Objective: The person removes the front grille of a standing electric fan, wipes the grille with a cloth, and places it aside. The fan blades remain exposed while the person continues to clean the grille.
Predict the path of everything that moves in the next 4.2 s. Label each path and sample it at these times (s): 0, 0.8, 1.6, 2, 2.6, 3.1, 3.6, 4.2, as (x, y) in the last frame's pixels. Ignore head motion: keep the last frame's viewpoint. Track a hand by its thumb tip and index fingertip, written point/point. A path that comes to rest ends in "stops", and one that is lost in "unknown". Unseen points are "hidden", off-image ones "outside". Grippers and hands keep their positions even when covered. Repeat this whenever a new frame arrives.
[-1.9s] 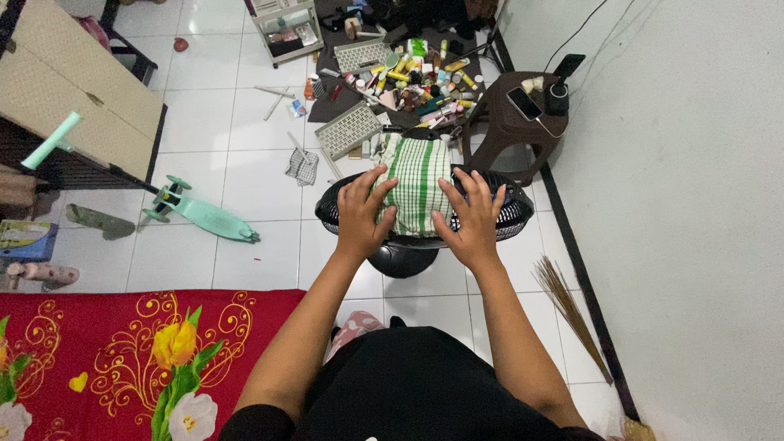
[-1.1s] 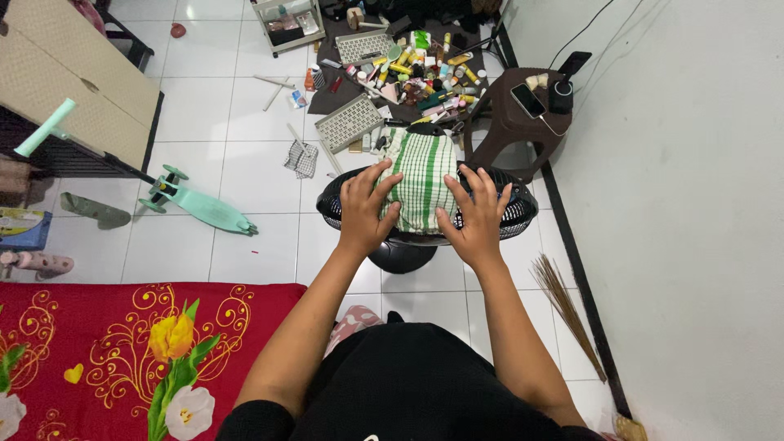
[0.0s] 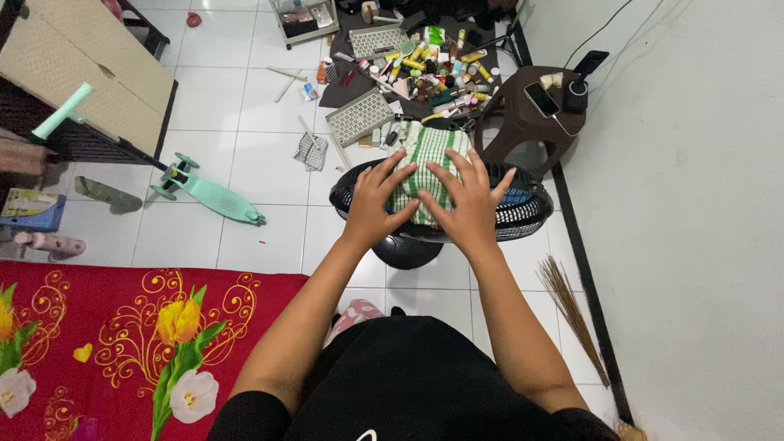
green and white checked cloth: (429, 169) (342, 236) (245, 304) (262, 284) stops
round black wire fan grille: (441, 230) (441, 230) (441, 230) (441, 230) (430, 216) stops
left hand: (416, 204)/(414, 165) (329, 251)/(334, 235) (231, 308)/(219, 305) (370, 239)/(375, 222) (470, 176)/(470, 161) (477, 176)/(476, 164) (425, 183)/(419, 158) (429, 194)/(415, 171)
right hand: (423, 197)/(431, 173) (340, 270)/(337, 251) (284, 292)/(295, 280) (444, 221)/(442, 219) (462, 194)/(486, 192) (463, 200)/(486, 200) (470, 209)/(490, 211) (443, 193)/(465, 183)

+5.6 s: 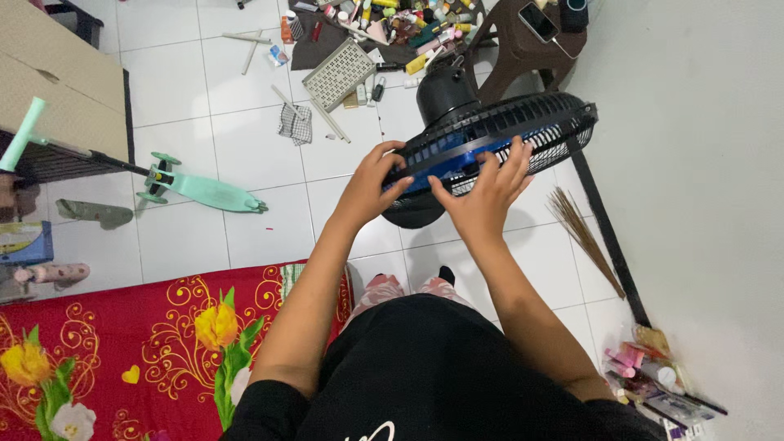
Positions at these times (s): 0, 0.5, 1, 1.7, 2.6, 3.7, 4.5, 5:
round black wire fan grille: (490, 173) (489, 175) (490, 173) (487, 175) (483, 173) (496, 198) (492, 207) (485, 179)
black standing fan with blue blades: (475, 141) (479, 144) (481, 144) (477, 144) (475, 144) (484, 168) (481, 174) (473, 157)
left hand: (409, 182)/(400, 169) (409, 175)/(401, 163) (411, 189)/(403, 165) (411, 192)/(397, 170) (367, 203)/(357, 185) (364, 214)/(360, 202) (361, 220)/(358, 205) (473, 180)/(476, 149)
right hand: (434, 180)/(482, 156) (444, 180)/(482, 165) (442, 183)/(482, 167) (446, 188)/(484, 168) (472, 175)/(518, 147) (420, 214)/(395, 206) (415, 210)/(390, 207) (542, 206)/(539, 202)

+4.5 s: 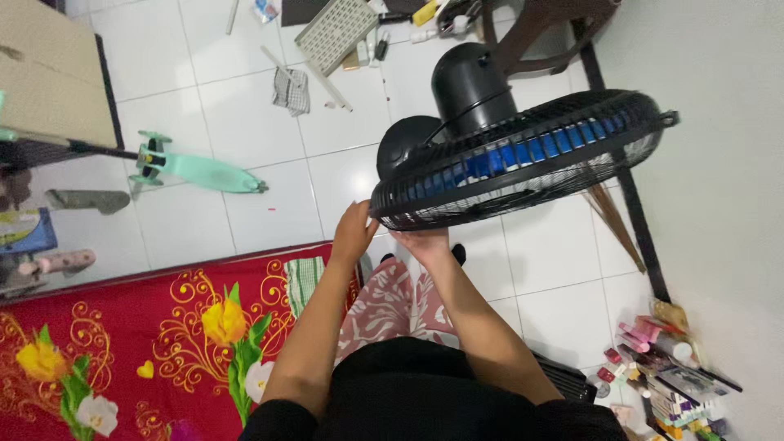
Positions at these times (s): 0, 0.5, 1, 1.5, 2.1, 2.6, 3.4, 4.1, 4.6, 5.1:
round black wire fan grille: (521, 196) (505, 187) (501, 192) (497, 190) (509, 191) (570, 202) (528, 246) (301, 328) (263, 331) (263, 336)
black standing fan with blue blades: (505, 152) (497, 150) (482, 152) (480, 150) (488, 153) (462, 146) (461, 155) stops
left hand: (377, 217)/(372, 202) (521, 200)/(527, 165) (656, 139)/(646, 113) (674, 124)/(642, 112) (685, 130)/(645, 123) (626, 127)/(596, 102) (557, 334)/(543, 289) (308, 409)/(311, 389) (277, 416)/(285, 401) (298, 371)/(288, 352)
right hand: (434, 201)/(406, 198) (594, 215)/(589, 207) (629, 169)/(649, 157) (632, 163)/(655, 155) (639, 165)/(663, 160) (670, 195)/(694, 191) (569, 276)/(590, 270) (351, 325)/(381, 290) (299, 375)/(309, 337) (307, 324)/(309, 316)

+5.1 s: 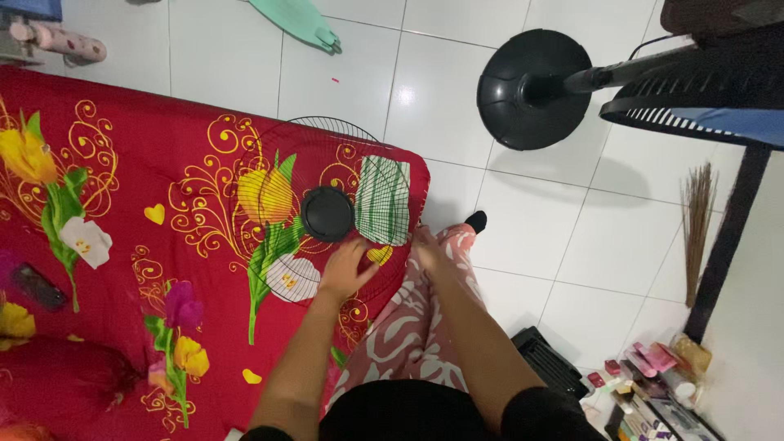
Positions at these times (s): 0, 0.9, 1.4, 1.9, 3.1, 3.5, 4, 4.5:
green and white checked cloth: (383, 200) (342, 210) (353, 170) stops
round black wire fan grille: (327, 213) (321, 208) (326, 180) stops
black standing fan with blue blades: (704, 98) (704, 98) (704, 98) (767, 61) (727, 53) (731, 74) (723, 82) (737, 83)
left hand: (377, 267)/(366, 243) (402, 313)/(395, 275) (552, 288)/(551, 235) outside (755, 92)/outside (742, 103)/outside (732, 106)/(782, 65) (730, 109)/(777, 68)
right hand: (400, 222)/(399, 213) (394, 239)/(391, 230) (707, 246)/(692, 234) (736, 128)/(698, 122) (740, 97)/(713, 107) (707, 111)/(720, 133) (722, 103)/(712, 118) (746, 121)/(743, 111)

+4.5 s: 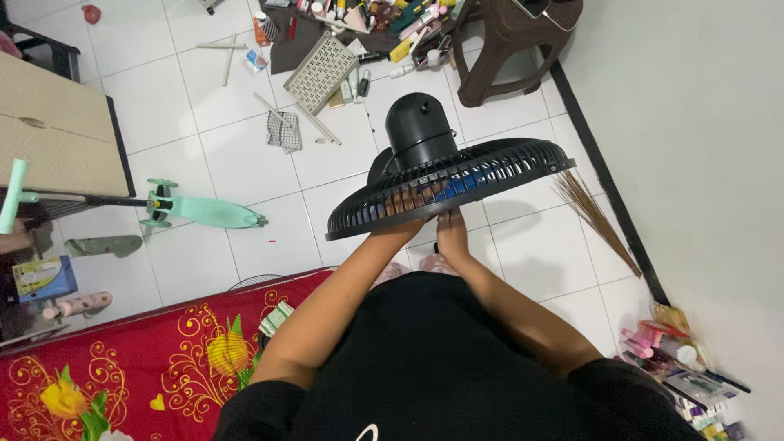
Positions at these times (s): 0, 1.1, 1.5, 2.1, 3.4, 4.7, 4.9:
black standing fan with blue blades: (445, 183) (443, 182) (444, 178) (446, 176) (438, 175) (435, 168) (434, 164)
left hand: (433, 206)/(430, 181) (435, 204)/(428, 182) (436, 205)/(429, 182) (436, 203)/(427, 181) (438, 199)/(425, 178) (436, 186)/(416, 168) (434, 181)/(411, 166)
right hand: (438, 211)/(439, 204) (443, 190)/(429, 189) (445, 177)/(437, 175) (453, 192)/(441, 184) (441, 190)/(420, 193) (445, 176)/(419, 179) (449, 176)/(426, 185)

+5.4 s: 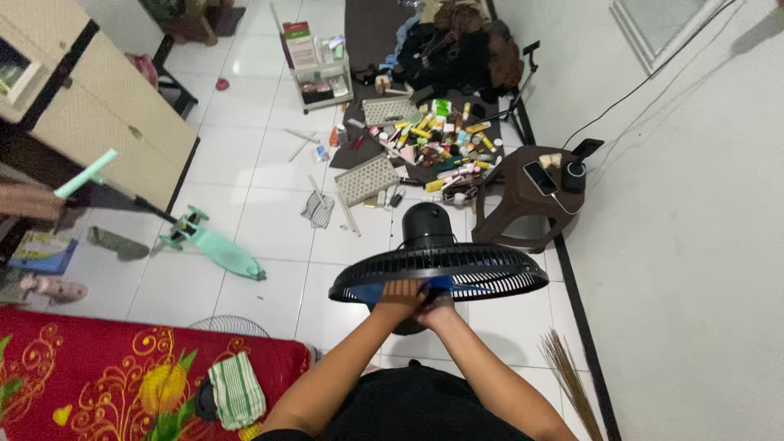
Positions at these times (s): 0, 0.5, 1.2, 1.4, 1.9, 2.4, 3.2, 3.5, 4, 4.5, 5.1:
black standing fan with blue blades: (435, 269) (420, 269) (415, 267) (418, 267) (411, 267) (415, 265) (422, 264) (422, 268) (421, 263) stops
left hand: (431, 289)/(420, 266) (420, 288)/(419, 269) (388, 301)/(373, 285) (395, 305)/(371, 277) (398, 319)/(391, 305) (417, 296)/(400, 269) (415, 286)/(405, 271) (413, 288)/(399, 269) (408, 285)/(398, 269) (406, 284)/(394, 271) (405, 284)/(391, 272)
right hand: (431, 271)/(420, 271) (418, 285)/(399, 289) (424, 295)/(418, 301) (424, 293)/(415, 294) (418, 300)/(420, 297) (413, 290)/(408, 295) (426, 280)/(411, 282) (427, 283)/(416, 283) (425, 282)/(410, 285) (425, 286)/(410, 292) (425, 280)/(408, 300)

